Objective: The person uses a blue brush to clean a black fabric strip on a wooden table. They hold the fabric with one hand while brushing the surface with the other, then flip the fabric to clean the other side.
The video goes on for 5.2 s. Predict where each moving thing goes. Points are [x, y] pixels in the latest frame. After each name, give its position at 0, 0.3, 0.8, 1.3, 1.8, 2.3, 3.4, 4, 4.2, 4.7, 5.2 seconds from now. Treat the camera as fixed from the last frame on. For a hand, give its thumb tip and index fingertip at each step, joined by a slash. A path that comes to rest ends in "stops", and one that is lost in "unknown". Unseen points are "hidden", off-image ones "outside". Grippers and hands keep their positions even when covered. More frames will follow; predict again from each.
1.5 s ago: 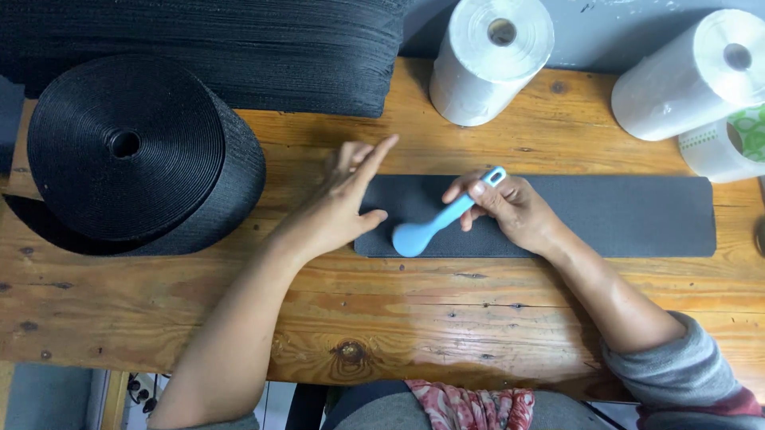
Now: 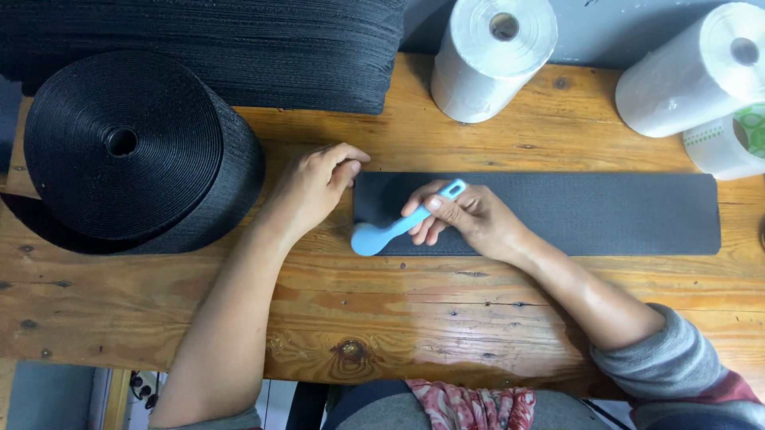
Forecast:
blue plastic brush: [405, 222] [435, 191] [486, 193] [576, 187] [584, 193] [626, 160] [726, 164] [631, 171] [594, 176] [598, 199] [645, 181]
plain black fabric strip: [537, 214] [538, 209] [540, 211] [542, 211] [538, 212] [537, 212] [523, 215] stops
left hand: [355, 166]/[367, 160] [362, 166]/[366, 152] [363, 178]/[369, 159] [363, 181]/[372, 168] [360, 179]/[370, 171] [362, 182]/[371, 173] [351, 176]/[355, 164] stops
right hand: [425, 199]/[406, 210] [461, 157]/[436, 176] [508, 156]/[487, 176] [616, 146]/[580, 173] [615, 150]/[588, 178] [675, 120]/[637, 151] outside/[731, 149] [675, 124]/[643, 158] [634, 138]/[602, 162] [615, 155]/[598, 183] [680, 130]/[650, 167]

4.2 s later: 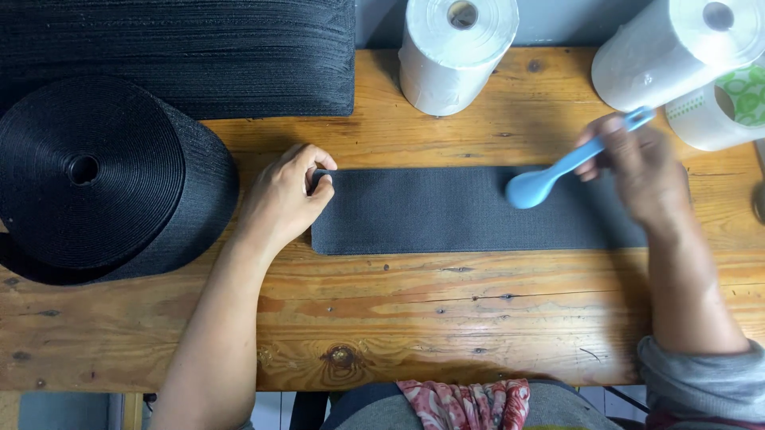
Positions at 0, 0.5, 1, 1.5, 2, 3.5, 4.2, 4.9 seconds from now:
blue plastic brush: [574, 160] [580, 183] [628, 160] [693, 134] [601, 147] [724, 136] [561, 171] [510, 201]
left hand: [324, 182]/[328, 172] [323, 182]/[327, 170] [323, 182]/[327, 174] [325, 182]/[328, 171] [325, 182]/[328, 171] [329, 182]/[329, 169] [324, 181]/[328, 171] [342, 171]/[345, 156]
right hand: [610, 118]/[581, 145] [593, 137]/[579, 167] [659, 105]/[633, 146] [749, 96]/[725, 115] [642, 103]/[609, 132] [735, 99]/[700, 127] [591, 133]/[568, 155] [462, 205]/[452, 193]

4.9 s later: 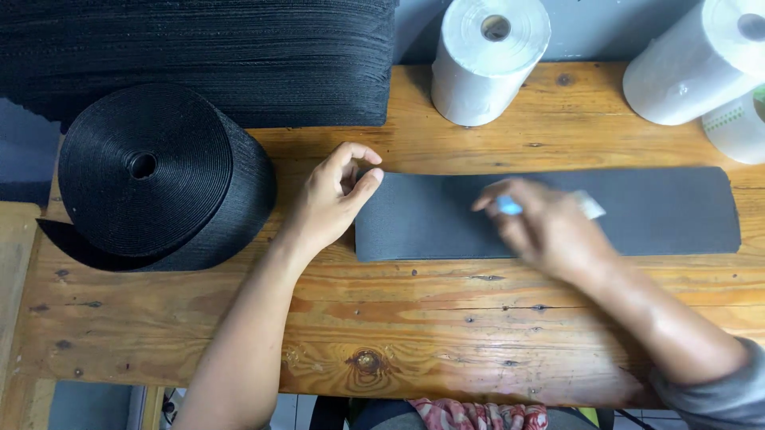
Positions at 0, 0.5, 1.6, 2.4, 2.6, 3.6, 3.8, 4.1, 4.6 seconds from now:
blue plastic brush: [544, 205] [472, 220] hidden hidden hidden [586, 228] [569, 233] [652, 210] [572, 240]
plain black fabric strip: [547, 214] [588, 215] [564, 175] hidden hidden [545, 214] [564, 207] [591, 158] [551, 230]
black fabric strip with gold logo: hidden hidden [491, 213] [527, 214] [564, 177] stops
left hand: [375, 176]/[378, 163] [412, 202]/[417, 174] [370, 221]/[387, 183] [423, 238]/[430, 203] [437, 239]/[441, 181] [417, 199]/[411, 193] [413, 191]/[412, 193] [436, 232]/[442, 191] [352, 165]/[403, 147]
right hand: [494, 210]/[484, 198] [410, 238]/[418, 185] [718, 102]/[705, 87] unknown

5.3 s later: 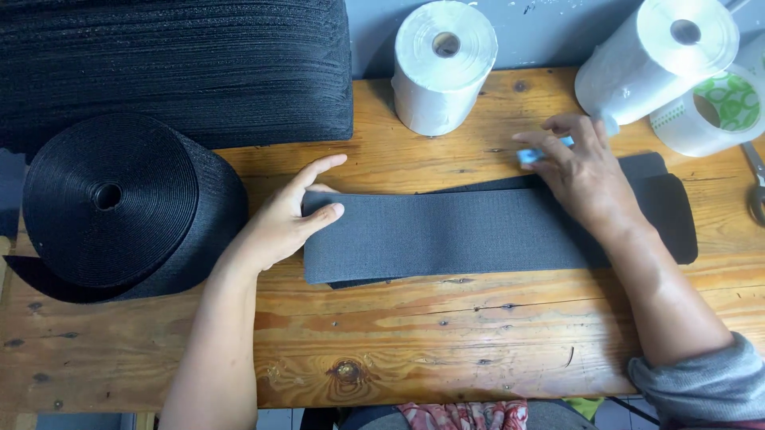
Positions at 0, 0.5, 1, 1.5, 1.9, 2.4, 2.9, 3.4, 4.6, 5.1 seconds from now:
plain black fabric strip: [500, 231] [497, 229] [505, 228] [506, 227] [508, 234] [493, 218] [495, 211] [511, 195] [500, 201] [505, 208]
black fabric strip with gold logo: [496, 184] [496, 184] [496, 184] [496, 184] [496, 184] [496, 184] [496, 184] [496, 184] [496, 184] [558, 232]
left hand: [339, 209]/[343, 159] [336, 203]/[342, 154] [347, 202]/[336, 136] [350, 200]/[338, 135] [347, 194]/[339, 136] [322, 168]/[319, 127] [325, 175]/[349, 170] [317, 191]/[329, 178] [334, 250]/[352, 244] [380, 261]/[372, 208]
right hand: [530, 160]/[520, 134] [559, 195]/[564, 163] [534, 206]/[541, 186] [517, 208]/[515, 167] [508, 212]/[505, 175] [627, 168]/[646, 139] [624, 186]/[659, 197] [681, 184]/[680, 173] [643, 199]/[637, 175] [637, 204]/[628, 174]

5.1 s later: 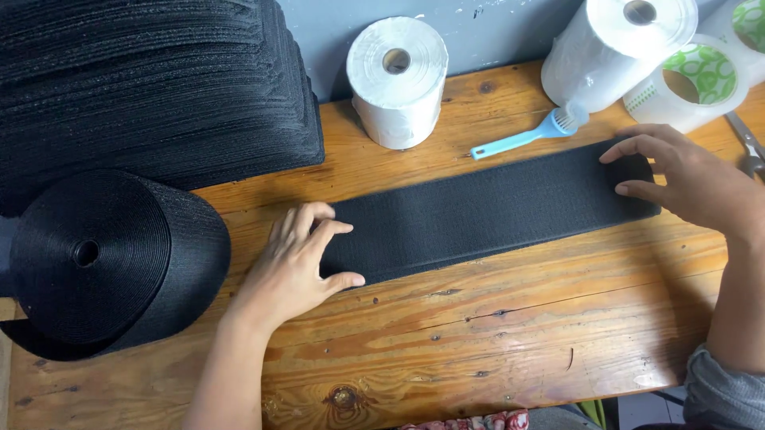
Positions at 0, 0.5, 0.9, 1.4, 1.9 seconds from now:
plain black fabric strip: [480, 213] [452, 227] [427, 239] [424, 248] [421, 251]
black fabric strip with gold logo: [483, 252] [458, 264] [449, 272] hidden hidden
left hand: [360, 282]/[346, 230] [381, 291]/[385, 217] [429, 297]/[431, 225] [485, 275]/[483, 213] [479, 276]/[482, 220]
right hand: [621, 190]/[607, 161] [598, 202]/[581, 171] [561, 207]/[542, 179] [554, 208]/[544, 169] [558, 205]/[548, 167]

